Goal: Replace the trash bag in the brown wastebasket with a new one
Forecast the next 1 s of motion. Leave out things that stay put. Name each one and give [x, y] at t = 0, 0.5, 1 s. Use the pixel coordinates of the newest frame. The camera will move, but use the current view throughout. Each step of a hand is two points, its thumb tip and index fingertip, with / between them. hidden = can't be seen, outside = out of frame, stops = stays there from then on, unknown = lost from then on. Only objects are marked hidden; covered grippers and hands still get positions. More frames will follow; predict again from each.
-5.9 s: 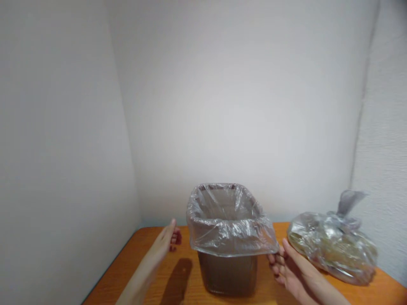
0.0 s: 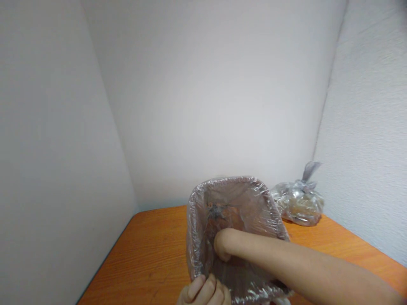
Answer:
brown wastebasket: [238, 240] [234, 230] [230, 221]
empty gray plastic bag: [237, 233] [232, 225] [227, 216]

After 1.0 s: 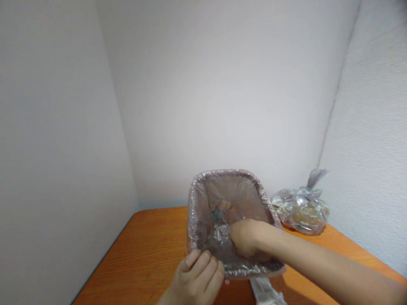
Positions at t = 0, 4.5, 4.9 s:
brown wastebasket: [231, 225] [200, 218] [200, 218]
empty gray plastic bag: [229, 220] [203, 206] [201, 192]
left hand: [223, 275]/[222, 268] [169, 235]/[153, 222] [164, 206]/[164, 209]

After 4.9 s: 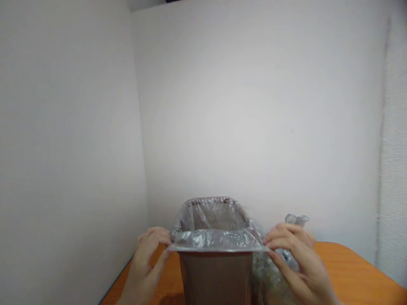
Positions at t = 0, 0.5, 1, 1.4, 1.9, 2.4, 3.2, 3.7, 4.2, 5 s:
empty gray plastic bag: [215, 230] [212, 221] [212, 217] [185, 198] [139, 190] [145, 206] [148, 217] [166, 225] [155, 217] [141, 207]
left hand: [170, 248]/[171, 250] [194, 196]/[190, 205] [194, 182]/[192, 185] [146, 192]/[149, 191] unknown
right hand: [270, 252]/[268, 251] [226, 196]/[230, 204] [224, 180]/[225, 182] [225, 180]/[222, 178] [145, 190]/[150, 189] [145, 215]/[143, 211] unknown

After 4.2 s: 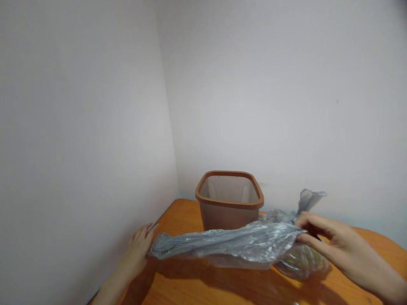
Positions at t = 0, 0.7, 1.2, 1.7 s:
empty gray plastic bag: [244, 261] [199, 250] [235, 239] [233, 239]
left hand: [149, 253]/[159, 232] [249, 260]/[250, 257] [234, 250]/[237, 252] [229, 250]/[228, 252]

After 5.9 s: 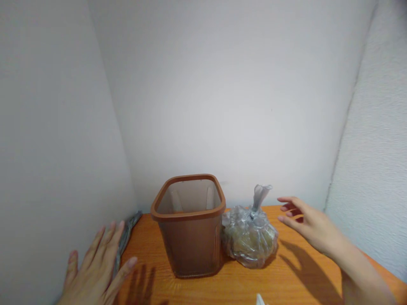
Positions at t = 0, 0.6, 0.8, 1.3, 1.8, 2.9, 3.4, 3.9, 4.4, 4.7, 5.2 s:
brown wastebasket: [191, 225] [192, 228] [189, 229] [183, 220] [182, 225] stops
knotted full trash bag: [250, 237] [247, 237] [252, 223] [204, 146] [172, 180] [173, 201] stops
right hand: [280, 216]/[279, 202] [255, 217]/[253, 217] [267, 194]/[271, 199] [230, 100]/[236, 109] [197, 145]/[200, 146] [190, 186]/[191, 187] [197, 187]/[198, 189] [192, 186]/[192, 186] [192, 189]/[189, 187] [191, 186]/[187, 189] [203, 184]/[203, 186]

